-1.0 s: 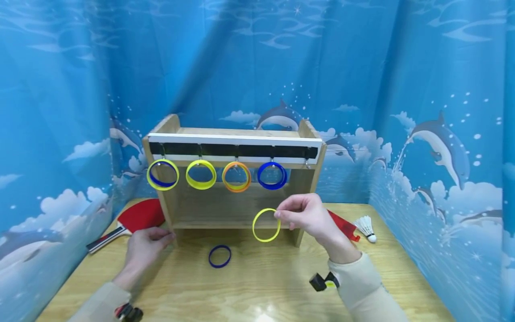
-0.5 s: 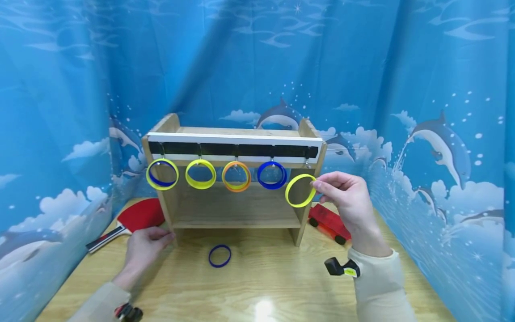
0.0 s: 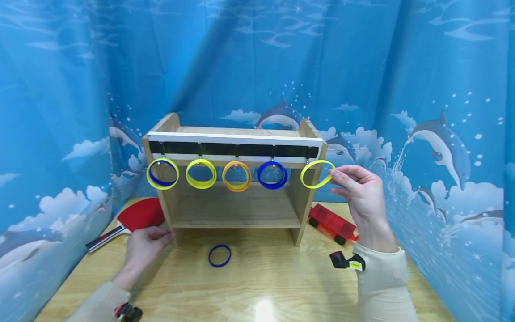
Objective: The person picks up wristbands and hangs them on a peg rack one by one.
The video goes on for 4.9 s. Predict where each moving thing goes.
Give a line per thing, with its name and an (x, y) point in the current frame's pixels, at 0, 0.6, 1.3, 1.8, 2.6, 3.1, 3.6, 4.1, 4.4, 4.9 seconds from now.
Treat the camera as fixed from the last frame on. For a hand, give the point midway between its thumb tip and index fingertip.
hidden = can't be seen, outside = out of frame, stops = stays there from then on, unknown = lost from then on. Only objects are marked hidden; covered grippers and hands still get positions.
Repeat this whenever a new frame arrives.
yellow wristband: (317, 174) (316, 174) (304, 177) stops
blue wristband: (220, 256) (220, 256) (220, 256) (220, 256) (218, 255) (218, 255) (219, 258) (222, 255) (229, 247) (248, 235)
right hand: (335, 170) (332, 178) (323, 183) (269, 234) (221, 267) (221, 268) (221, 268) (225, 263) (232, 255) (255, 240)

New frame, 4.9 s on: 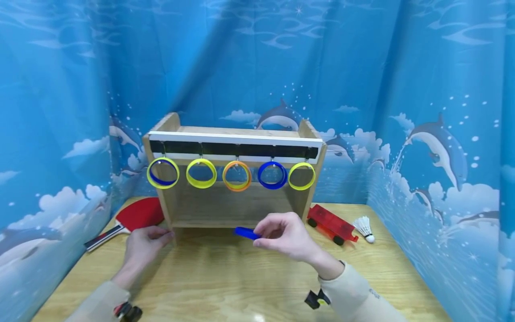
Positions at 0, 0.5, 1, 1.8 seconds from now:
blue wristband: (248, 234) (281, 201) (308, 179) (306, 177)
right hand: (254, 240) (290, 206) (320, 176) (319, 174)

